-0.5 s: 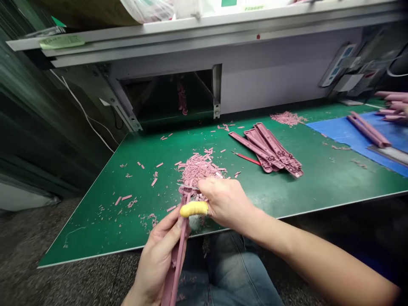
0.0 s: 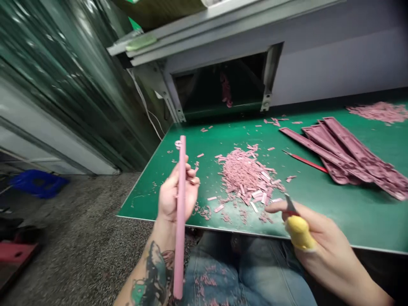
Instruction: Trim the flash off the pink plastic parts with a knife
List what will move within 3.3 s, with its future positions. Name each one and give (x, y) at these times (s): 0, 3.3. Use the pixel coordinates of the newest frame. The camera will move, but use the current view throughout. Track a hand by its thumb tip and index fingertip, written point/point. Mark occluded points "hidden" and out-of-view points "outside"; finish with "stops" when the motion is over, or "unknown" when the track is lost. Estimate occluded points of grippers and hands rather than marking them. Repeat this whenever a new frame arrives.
red-handled trimming knife: (292, 209) (273, 205)
long pink plastic part: (181, 212) (236, 210)
left hand: (180, 166)/(182, 155) (254, 222)/(257, 222)
right hand: (274, 224)/(261, 215) (245, 209)/(240, 216)

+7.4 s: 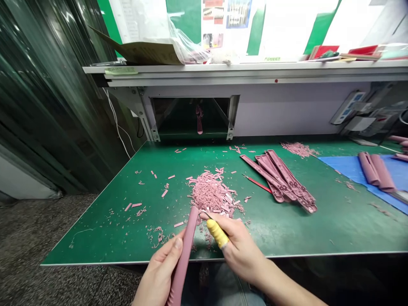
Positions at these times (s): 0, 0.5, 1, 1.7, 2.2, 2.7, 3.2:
red-handled trimming knife: (209, 218) (201, 228) (201, 223) (201, 216) (199, 214) (197, 212) (191, 249)
long pink plastic part: hidden hidden (158, 245) (184, 265) (161, 262) (180, 261) (159, 258)
right hand: (211, 226)/(201, 223) (197, 234)/(209, 239) outside/(189, 302) (191, 233)/(207, 230) outside (186, 235)/(200, 221) (196, 252)/(187, 246)

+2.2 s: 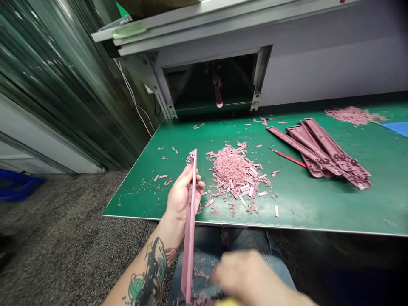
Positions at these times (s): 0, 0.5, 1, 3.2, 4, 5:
red-handled trimming knife: (224, 183) (222, 181) (218, 212) (251, 204) (238, 223) (229, 219)
long pink plastic part: (191, 221) (207, 222) (189, 217) (186, 211) (155, 219) (182, 227)
left hand: (194, 170)/(196, 163) (207, 204)/(212, 192) (186, 185)/(198, 186) (201, 224)/(220, 209) (191, 228)/(212, 207) (201, 232)/(214, 207)
right hand: (203, 304)/(215, 285) (212, 200)/(224, 189) (224, 215)/(214, 210) (256, 219)/(248, 229) (237, 225)/(243, 225) (232, 210)/(241, 217)

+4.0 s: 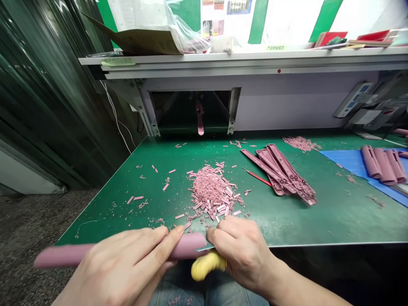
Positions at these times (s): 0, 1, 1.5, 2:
long pink plastic part: (121, 252) (152, 258) (148, 204) (170, 219)
left hand: (161, 258)/(183, 233) (172, 262)/(187, 232) (163, 243)/(189, 232) (163, 205)/(164, 177)
right hand: (205, 250)/(214, 250) (203, 235)/(213, 241) (198, 257)/(208, 241) (181, 286)/(183, 233)

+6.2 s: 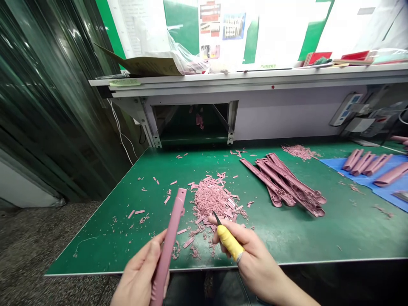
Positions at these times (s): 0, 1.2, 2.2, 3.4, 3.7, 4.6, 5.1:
red-handled trimming knife: (218, 221) outside (245, 198) (204, 233) outside (215, 216) (213, 218)
long pink plastic part: (169, 245) (171, 251) (202, 246) (192, 270) (173, 251) (195, 249) (193, 251)
left hand: (162, 242)/(170, 234) (172, 205)/(177, 202) (198, 240)/(202, 230) (199, 244)/(198, 227) (181, 206)/(181, 196) (192, 247)/(197, 231) (193, 251)/(195, 232)
right hand: (220, 235)/(207, 224) outside (235, 196)/(230, 187) (198, 242)/(214, 244) outside (203, 219)/(210, 235) (205, 222)/(217, 238)

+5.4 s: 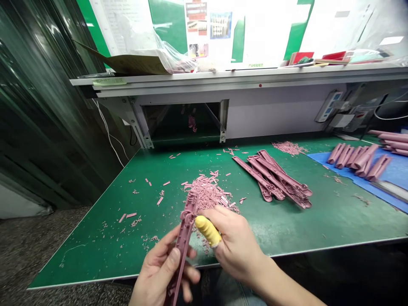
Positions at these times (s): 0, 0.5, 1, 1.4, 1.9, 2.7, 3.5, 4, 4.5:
red-handled trimming knife: (205, 218) (177, 297) (179, 277) outside (211, 259) (193, 278) (189, 258) (204, 269) outside
long pink plastic part: (182, 247) (106, 230) (75, 269) (122, 234) (138, 247) outside (159, 286) (155, 263) (161, 249)
left hand: (178, 241)/(179, 223) (123, 266)/(127, 221) (71, 301)/(89, 235) (109, 220)/(89, 202) (153, 273)/(181, 259) (151, 292)/(173, 266) (174, 285)/(178, 247) (161, 245)/(163, 231) (162, 220)/(165, 218)
right hand: (205, 225)/(202, 229) (182, 302)/(177, 304) (195, 278)/(185, 279) outside/(171, 298) (206, 281)/(203, 277) (196, 276)/(205, 280) (188, 259)/(196, 270) (192, 293)/(190, 277) outside

